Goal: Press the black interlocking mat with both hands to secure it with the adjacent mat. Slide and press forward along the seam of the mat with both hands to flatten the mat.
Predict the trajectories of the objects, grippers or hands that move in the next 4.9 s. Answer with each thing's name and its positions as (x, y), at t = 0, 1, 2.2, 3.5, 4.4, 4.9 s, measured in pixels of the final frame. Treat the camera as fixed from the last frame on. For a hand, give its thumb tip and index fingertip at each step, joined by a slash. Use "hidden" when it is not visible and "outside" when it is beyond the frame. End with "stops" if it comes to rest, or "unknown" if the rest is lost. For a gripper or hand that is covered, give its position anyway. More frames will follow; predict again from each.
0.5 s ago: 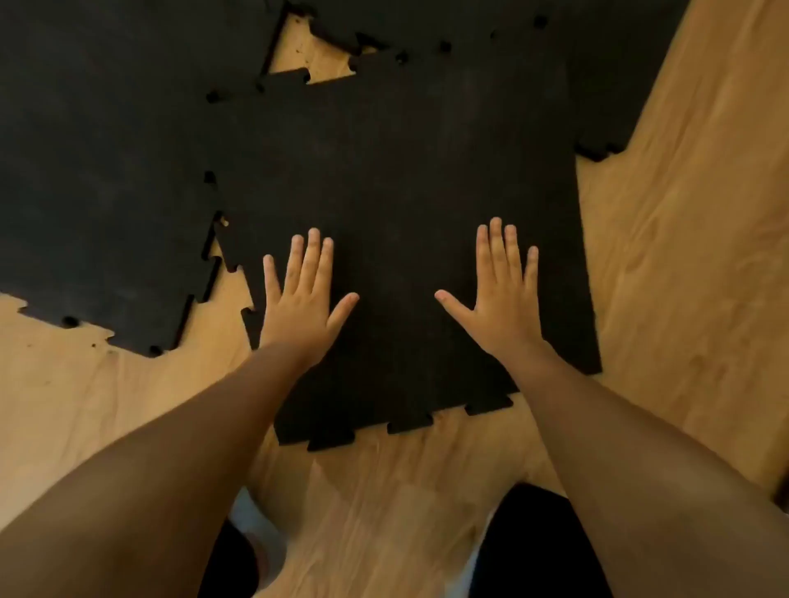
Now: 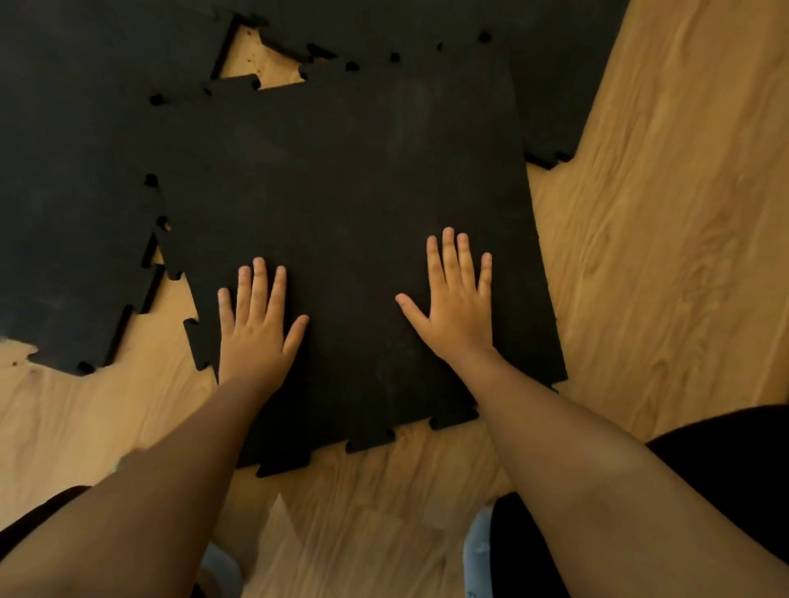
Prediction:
black interlocking floor mat: (355, 244) (361, 261) (356, 283) (337, 253) stops
left hand: (302, 314)/(274, 267) (224, 270)/(178, 289) (220, 217)/(159, 201) (258, 345)/(215, 323) (173, 262)/(135, 240) (214, 228)/(164, 193)
right hand: (403, 294)/(438, 238) (508, 218)/(545, 237) (494, 330)/(527, 349) (222, 289)/(226, 222) (167, 245)/(152, 195) (202, 189)/(222, 116)

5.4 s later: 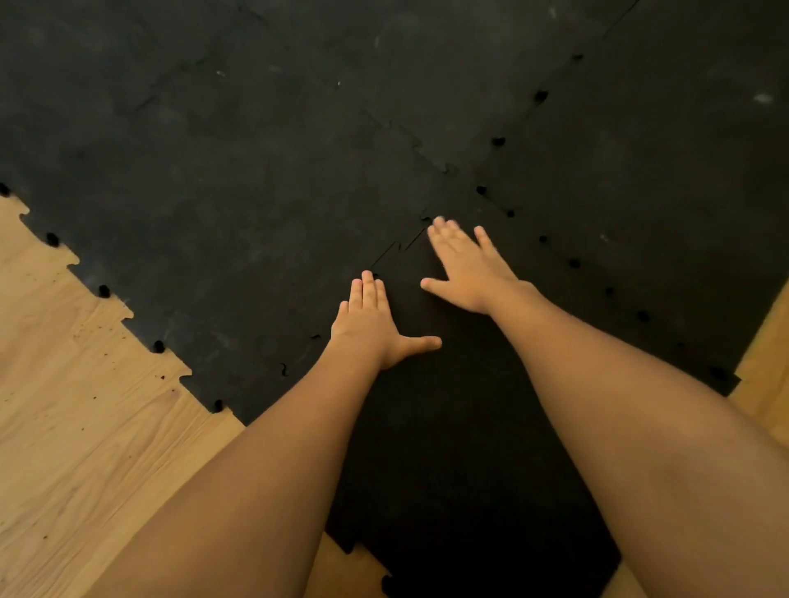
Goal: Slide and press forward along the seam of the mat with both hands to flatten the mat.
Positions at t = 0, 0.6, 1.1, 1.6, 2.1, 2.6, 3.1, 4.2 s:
left hand: (436, 342)/(378, 274) (406, 372)/(378, 275) (451, 295)/(437, 218) (462, 266)/(464, 210) (500, 305)/(534, 260) (535, 309)/(556, 267) (551, 337)/(598, 297) (581, 364)/(633, 332)
right hand: (424, 272)/(434, 218) (440, 215)/(462, 196) (472, 280)/(520, 233) (475, 279)/(521, 229) (551, 329)/(601, 294) (589, 307)/(619, 288) (602, 367)/(669, 334) (652, 387)/(704, 367)

